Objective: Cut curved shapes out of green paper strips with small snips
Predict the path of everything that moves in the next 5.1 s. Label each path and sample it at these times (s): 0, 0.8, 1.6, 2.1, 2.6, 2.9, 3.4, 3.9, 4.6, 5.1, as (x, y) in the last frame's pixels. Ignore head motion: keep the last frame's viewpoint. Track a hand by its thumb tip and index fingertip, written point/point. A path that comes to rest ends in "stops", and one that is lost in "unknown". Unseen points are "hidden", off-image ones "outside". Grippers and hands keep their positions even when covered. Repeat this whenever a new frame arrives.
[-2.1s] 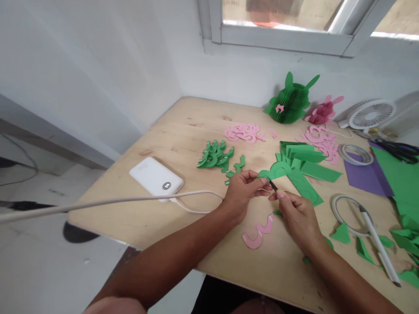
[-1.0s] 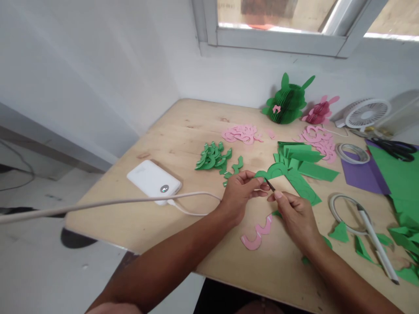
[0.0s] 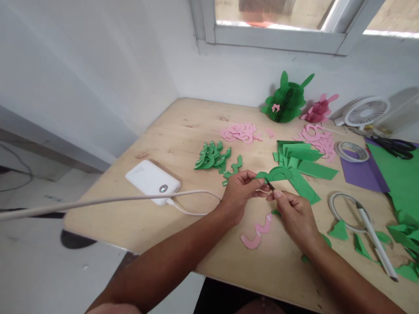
small dark thread snips: (272, 188) (272, 188) (271, 188) (275, 188) (293, 185) (296, 186) (298, 184) (276, 196) stops
wavy green paper piece: (270, 175) (270, 176) (270, 175) (267, 170) (273, 192) (273, 191) (271, 186) (267, 178) stops
left hand: (268, 180)/(262, 183) (268, 181)/(261, 183) (267, 180)/(260, 182) (262, 176)/(255, 177) (275, 195)/(267, 196) (273, 190)/(266, 191) (270, 184)/(259, 187) (265, 178)/(257, 182) (267, 178)/(262, 180) (269, 181)/(264, 181)
right hand: (274, 191)/(266, 203) (274, 192)/(267, 205) (273, 192)/(268, 205) (278, 194)/(271, 206) (282, 191)/(280, 185) (282, 189)/(284, 196) (288, 186)/(287, 184) (279, 190)/(267, 206) stops

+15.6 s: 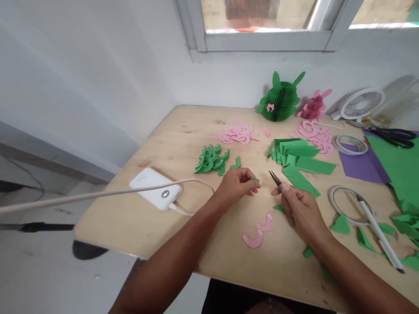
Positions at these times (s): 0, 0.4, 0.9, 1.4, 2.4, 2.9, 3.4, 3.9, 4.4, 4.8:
small dark thread snips: (277, 181) (278, 178) (293, 174) (294, 173) (314, 168) (312, 165) (306, 172) (309, 173) (309, 173) (302, 175)
wavy green paper piece: (255, 181) (256, 181) (244, 176) (232, 172) stops
rounded green paper piece: hidden hidden hidden hidden (282, 142) (282, 161) (289, 173) (291, 175) (291, 176) (286, 176)
left hand: (261, 184)/(258, 186) (258, 185)/(256, 189) (264, 185)/(266, 187) (266, 161)/(268, 158) (271, 146)/(274, 147) (285, 171)/(276, 170) (297, 192)/(281, 187) (290, 186)/(287, 192) (292, 188)/(284, 187) (290, 186)/(280, 187)
right hand: (280, 184)/(272, 199) (282, 184)/(273, 197) (298, 180)/(284, 188) (300, 179)/(285, 186) (320, 171)/(301, 180) (311, 171)/(298, 175) (294, 175)/(294, 180) (295, 175)/(297, 183) (295, 175)/(297, 183) (289, 178)/(291, 186)

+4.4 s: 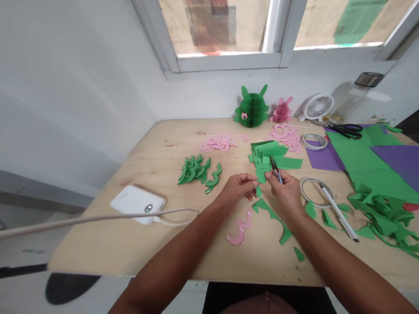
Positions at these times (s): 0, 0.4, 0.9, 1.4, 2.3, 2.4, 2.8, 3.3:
small dark thread snips: (276, 169) (271, 172) (269, 172) (260, 173) (255, 177) stops
rounded green paper piece: (262, 174) (258, 175) (256, 175) (247, 165) stops
left hand: (262, 184)/(257, 185) (260, 183)/(254, 185) (258, 181)/(252, 185) (248, 172)/(242, 175) stops
right hand: (265, 172)/(269, 180) (260, 176)/(265, 183) (258, 177)/(265, 186) (263, 172)/(258, 184) (256, 178)/(255, 190) stops

